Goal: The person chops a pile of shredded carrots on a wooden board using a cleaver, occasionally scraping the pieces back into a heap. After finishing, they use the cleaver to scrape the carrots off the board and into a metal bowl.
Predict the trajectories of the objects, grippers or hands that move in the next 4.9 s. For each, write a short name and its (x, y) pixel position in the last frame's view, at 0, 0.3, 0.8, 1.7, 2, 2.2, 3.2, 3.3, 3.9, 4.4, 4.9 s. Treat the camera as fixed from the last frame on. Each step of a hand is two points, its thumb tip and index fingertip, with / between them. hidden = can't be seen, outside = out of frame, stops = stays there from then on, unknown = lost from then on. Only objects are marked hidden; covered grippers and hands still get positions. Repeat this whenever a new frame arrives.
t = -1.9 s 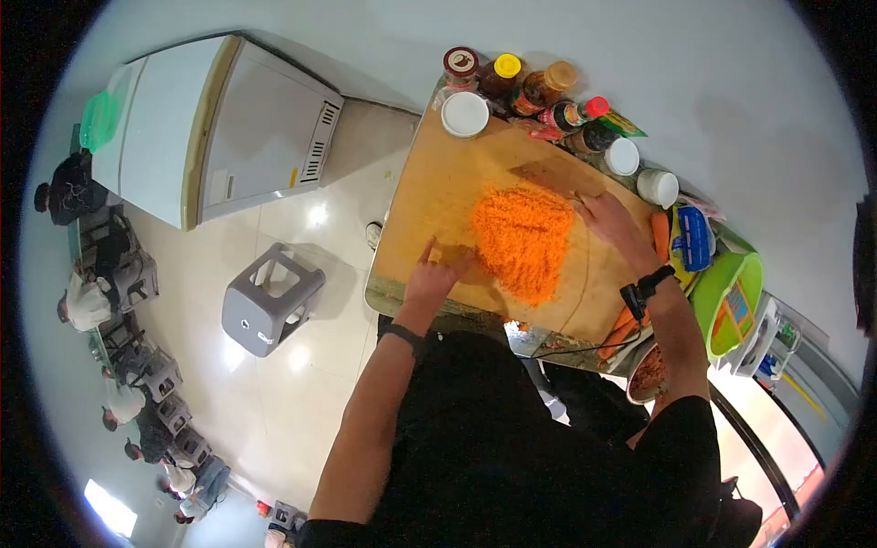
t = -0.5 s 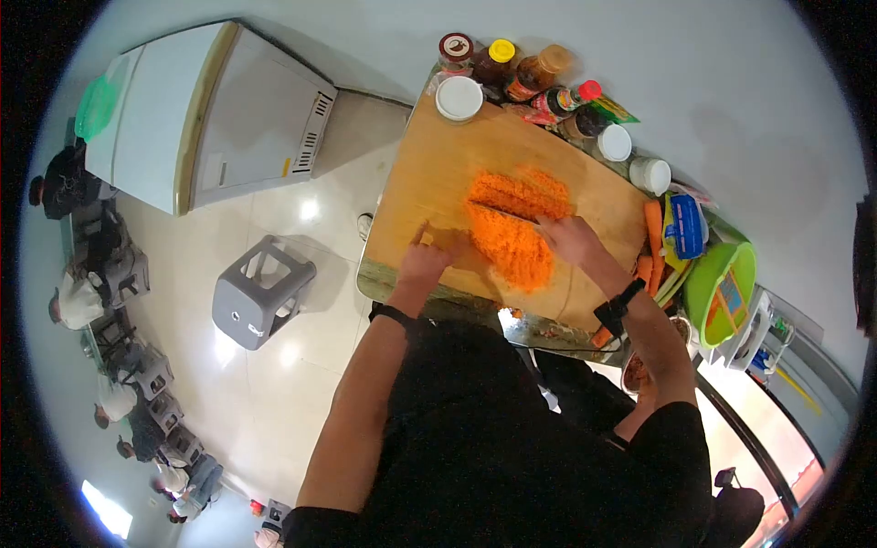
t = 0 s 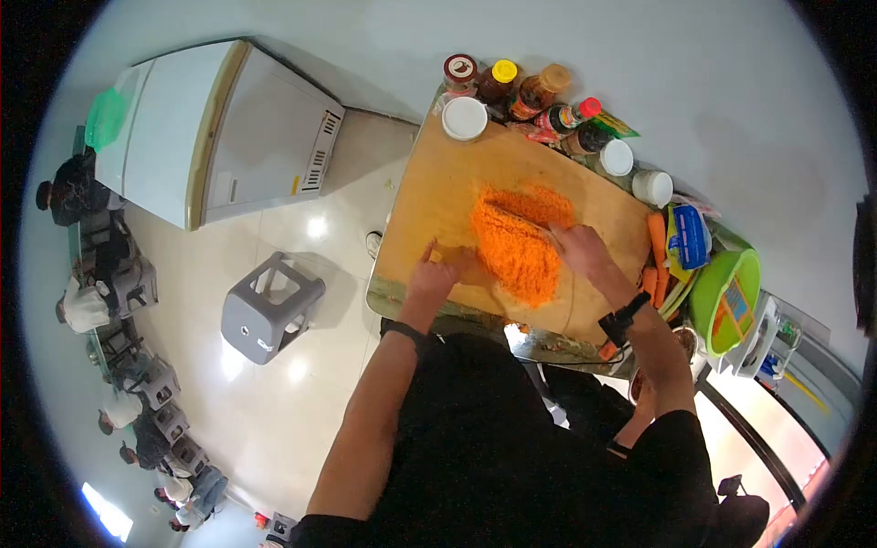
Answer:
steel cleaver: (525, 219) (523, 222) (522, 224) (509, 239) (509, 245) (511, 245) (514, 263) (513, 271) (507, 283) (508, 292) (506, 314)
left hand: (441, 276)/(469, 257) (442, 273)/(470, 254) (448, 272)/(462, 258) (452, 274)/(446, 271) (446, 286)/(442, 287) (444, 285)/(442, 287) (446, 283)/(439, 286) (447, 285)/(439, 287) (446, 284)/(440, 289) (448, 280)/(434, 282) (448, 276)/(436, 278)
right hand: (551, 241)/(553, 228) (553, 245)/(553, 230) (546, 240)/(558, 235) (542, 262)/(546, 252) (540, 269)/(544, 255) (542, 268)/(543, 254) (543, 290)/(550, 284) (545, 294)/(552, 289) (547, 302)/(552, 304) (546, 313)/(548, 307) (538, 339)/(537, 327)

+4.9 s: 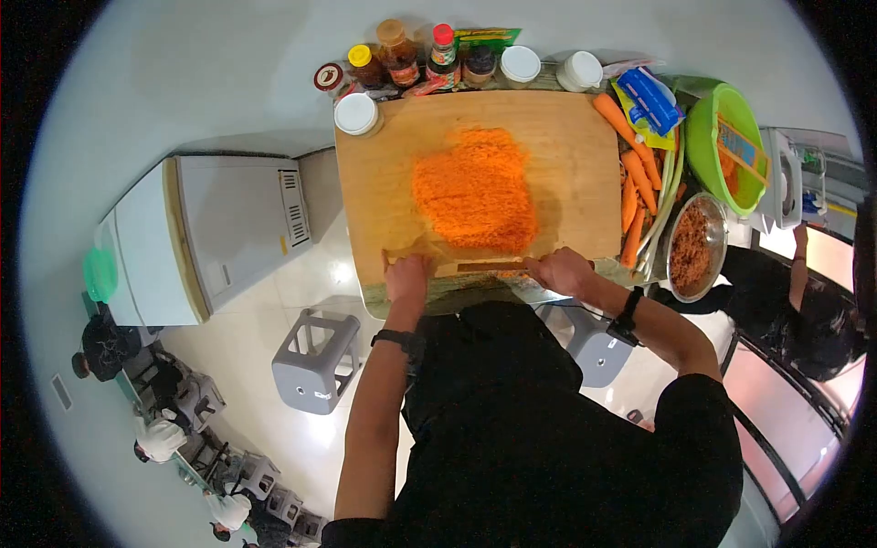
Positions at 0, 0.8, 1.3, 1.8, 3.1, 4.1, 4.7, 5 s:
steel cleaver: (495, 266) (563, 148) (505, 171) (512, 161) (418, 174) (436, 259) (502, 251) (520, 224)
left hand: (426, 257)/(419, 264) (422, 260)/(415, 266) (427, 259)/(415, 265) (425, 260)/(416, 268) (367, 270)/(369, 285) (357, 285)/(365, 287) stops
right hand: (538, 276)/(533, 265) (581, 189)/(579, 178) (543, 199)/(535, 180) (538, 190)/(537, 172) (422, 209)/(426, 205) (465, 278)/(471, 269) (531, 263)/(535, 254) (555, 232)/(556, 225)

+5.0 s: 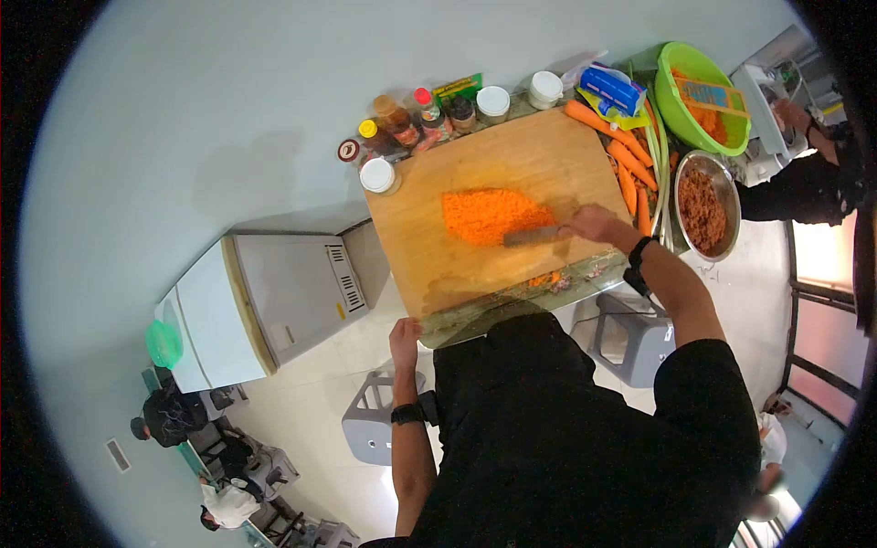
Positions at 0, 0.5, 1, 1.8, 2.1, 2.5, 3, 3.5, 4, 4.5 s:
steel cleaver: (534, 234) (579, 183) (527, 200) (513, 205) (509, 209) (516, 205) (515, 205) (507, 210) (498, 216) (493, 221)
left hand: (407, 317)/(416, 320) (417, 312)/(426, 314) (400, 314)/(409, 314) (404, 298)/(413, 299) (424, 290)/(432, 289) (434, 303)/(431, 289) (443, 305)/(440, 283) (482, 265)/(484, 240) (466, 275)/(462, 250) (458, 286)/(463, 272)
right hand: (565, 232)/(566, 227) (598, 210)/(600, 206) (529, 229)/(532, 224) (524, 237)/(531, 234) (524, 238)/(530, 235) (532, 236)/(538, 229) (532, 235)/(538, 229) (528, 243)/(531, 234) (523, 247)/(525, 237) (520, 248)/(523, 240)

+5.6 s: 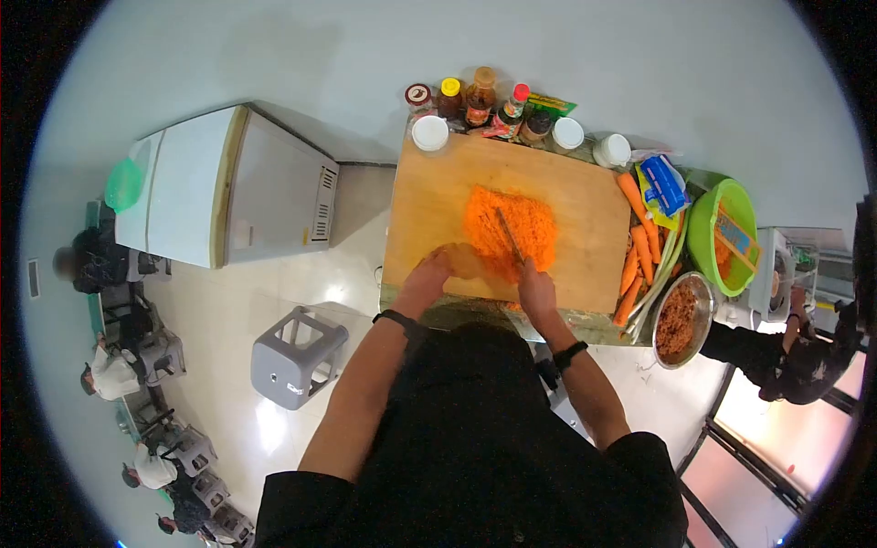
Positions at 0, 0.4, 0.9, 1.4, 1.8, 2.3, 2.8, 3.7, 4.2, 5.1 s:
steel cleaver: (510, 237) (515, 232) (526, 227) (529, 226) (543, 232) (552, 236) (540, 224) (506, 215) (494, 213) (500, 218)
right hand: (521, 271)/(527, 266) (525, 269)/(532, 264) (531, 260)/(538, 257) (536, 257)/(543, 253) (542, 258)/(549, 256) (551, 262)/(556, 265) (536, 259)/(545, 255) (512, 245)/(520, 245) (501, 247)/(508, 243) (507, 252)/(516, 249)

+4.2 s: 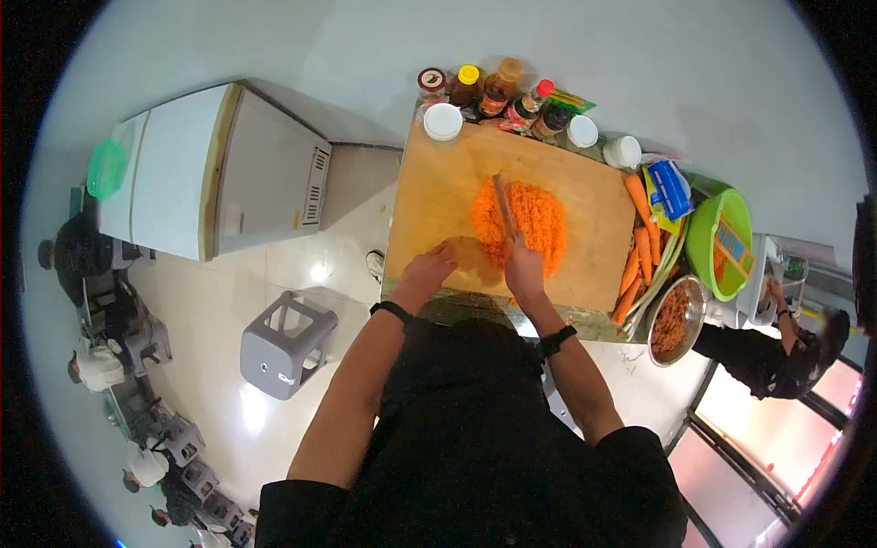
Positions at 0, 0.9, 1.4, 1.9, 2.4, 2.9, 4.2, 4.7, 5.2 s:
steel cleaver: (506, 210) (510, 214) (522, 217) (514, 220) (518, 220) (535, 219) (531, 217) (464, 226) (504, 231)
left hand: (440, 276)/(449, 270) (438, 279)/(453, 266) (437, 282)/(454, 265) (433, 281)/(454, 266) (433, 281)/(453, 268) (452, 270)/(461, 259) (441, 262)/(447, 241) (408, 258)/(417, 249) (385, 269)/(401, 258)
right hand: (511, 245)/(518, 240) (516, 250)/(525, 247) (529, 251)/(536, 248) (523, 255)/(529, 250) (524, 252)/(531, 251) (535, 250)/(539, 252) (530, 253)/(534, 255) (473, 264)/(483, 254) (510, 265)/(518, 264)

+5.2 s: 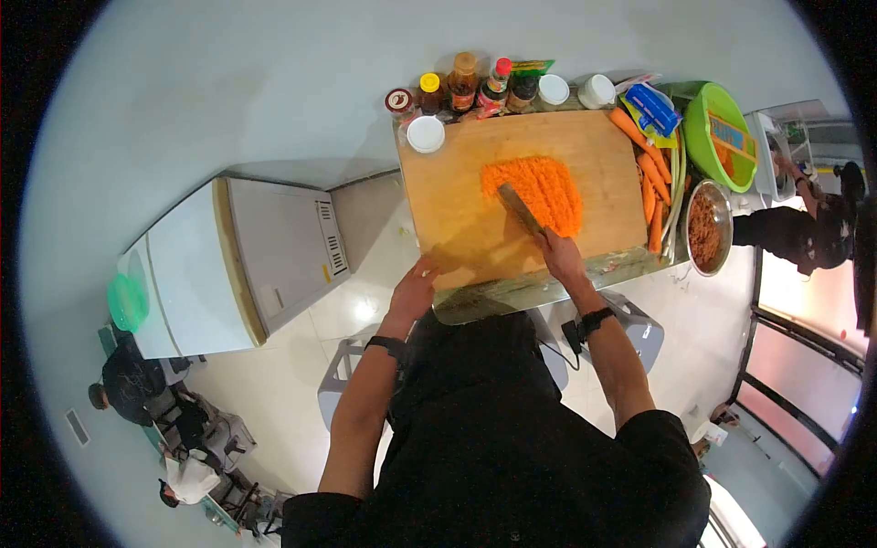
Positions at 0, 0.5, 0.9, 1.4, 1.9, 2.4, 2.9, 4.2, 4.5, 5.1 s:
steel cleaver: (521, 210) (527, 200) (519, 197) (493, 192) (518, 188) (514, 189) (519, 195) (534, 193) stops
left hand: (429, 287)/(439, 272) (431, 288)/(439, 270) (424, 288)/(433, 272) (440, 267)/(447, 252) (452, 257)/(465, 229) (454, 252)/(470, 228) (449, 258)/(471, 227) (453, 246)/(476, 217) stops
right hand: (539, 238)/(545, 234) (516, 229)/(526, 223) (505, 230)/(518, 221) (487, 228)/(498, 220) (510, 226)/(522, 219) (513, 223)/(519, 219) (523, 227)/(529, 224) (544, 226)/(550, 222) stops

